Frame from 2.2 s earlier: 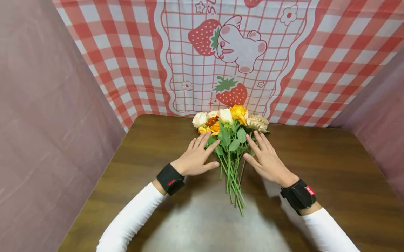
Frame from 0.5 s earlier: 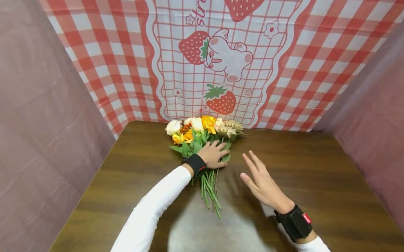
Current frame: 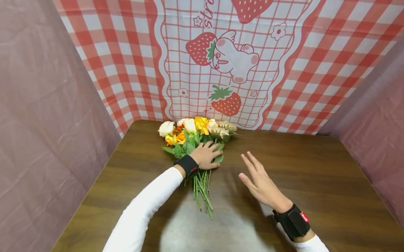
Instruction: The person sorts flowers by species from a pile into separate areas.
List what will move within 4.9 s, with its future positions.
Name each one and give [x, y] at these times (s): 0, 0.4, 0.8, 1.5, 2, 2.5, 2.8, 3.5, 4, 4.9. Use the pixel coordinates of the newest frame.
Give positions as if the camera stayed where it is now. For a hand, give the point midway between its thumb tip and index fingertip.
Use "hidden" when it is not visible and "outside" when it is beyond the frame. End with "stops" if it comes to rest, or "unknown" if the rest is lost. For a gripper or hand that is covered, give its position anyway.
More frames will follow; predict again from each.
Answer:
bunch of mixed flowers: [195, 148] [190, 149] [186, 149] [173, 148] [167, 147] [160, 146] stops
cream sunflower: hidden hidden hidden hidden hidden hidden [181, 148] [181, 148] [182, 147] [214, 144]
orange rose: [201, 135] [196, 135] [191, 136] [179, 135] [173, 135] [166, 134] stops
left hand: [225, 158] [221, 158] [216, 158] [204, 157] unknown

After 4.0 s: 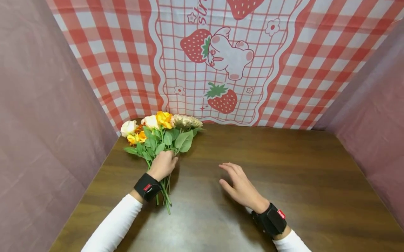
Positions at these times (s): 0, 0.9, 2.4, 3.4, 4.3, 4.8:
cream sunflower: [179, 145] [209, 141] [217, 140] [283, 116] [305, 140] [304, 145]
left hand: [180, 159] [213, 162] [222, 166] [223, 170] stops
right hand: [224, 173] [212, 165] [225, 171] [276, 147] [305, 160] [308, 165]

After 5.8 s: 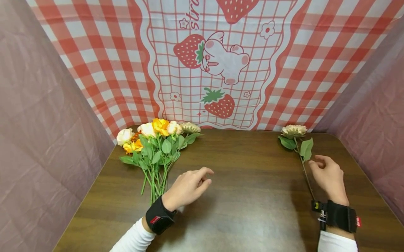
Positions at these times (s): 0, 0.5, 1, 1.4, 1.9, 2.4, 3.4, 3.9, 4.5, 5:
cream sunflower: [181, 141] [181, 141] [181, 141] [181, 141] [181, 142] [182, 141] [183, 132] [190, 127] [213, 136] [219, 142]
left hand: [216, 176] [191, 165] [175, 165] [171, 165] [173, 164] [174, 165] [175, 161] [185, 159] [209, 175] [218, 185]
right hand: [315, 158] [308, 155] [289, 153] [277, 156] [268, 159] [266, 161] [263, 162] [255, 166] [226, 180] [219, 183]

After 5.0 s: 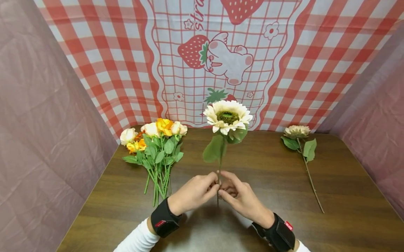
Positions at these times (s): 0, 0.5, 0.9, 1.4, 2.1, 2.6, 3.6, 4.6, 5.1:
cream sunflower: [223, 142] [238, 139] [285, 124] [315, 136] [293, 153] stops
left hand: [222, 185] [224, 184] [224, 184] [225, 185] [225, 186] [225, 187] [225, 189] [173, 166] [169, 167]
right hand: [223, 182] [232, 175] [274, 156] [311, 162] [299, 173] [304, 176] [309, 171] [288, 165] [282, 166]

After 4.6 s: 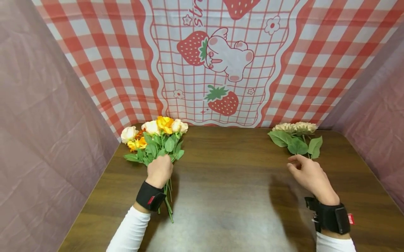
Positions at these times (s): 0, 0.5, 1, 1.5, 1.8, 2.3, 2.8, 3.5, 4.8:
orange rose: [163, 137] [163, 137] [164, 133] [179, 124] [198, 131] [220, 142] [230, 147] [252, 150] [251, 149]
left hand: [173, 164] [170, 165] [169, 162] [189, 157] [209, 167] [225, 184] [226, 183] [224, 181] [188, 158]
right hand: [290, 163] [284, 164] [282, 164] [264, 164] [239, 172] [223, 181] [231, 182] [255, 173] [259, 165]

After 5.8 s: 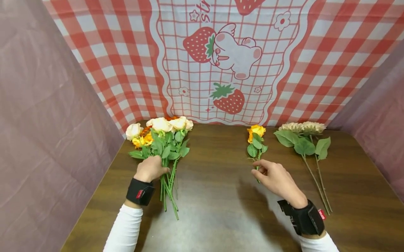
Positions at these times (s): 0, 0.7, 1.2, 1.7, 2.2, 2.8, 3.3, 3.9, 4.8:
pale peach rose: [163, 148] [159, 139] [175, 136] [210, 146] [218, 153] [237, 153] stops
left hand: [169, 172] [162, 165] [186, 163] [216, 178] [224, 181] [212, 172] [213, 175] [213, 177] [178, 170]
right hand: [254, 168] [255, 169] [243, 174] [220, 183] [222, 182] [238, 171] [243, 168] [246, 168] [243, 171]

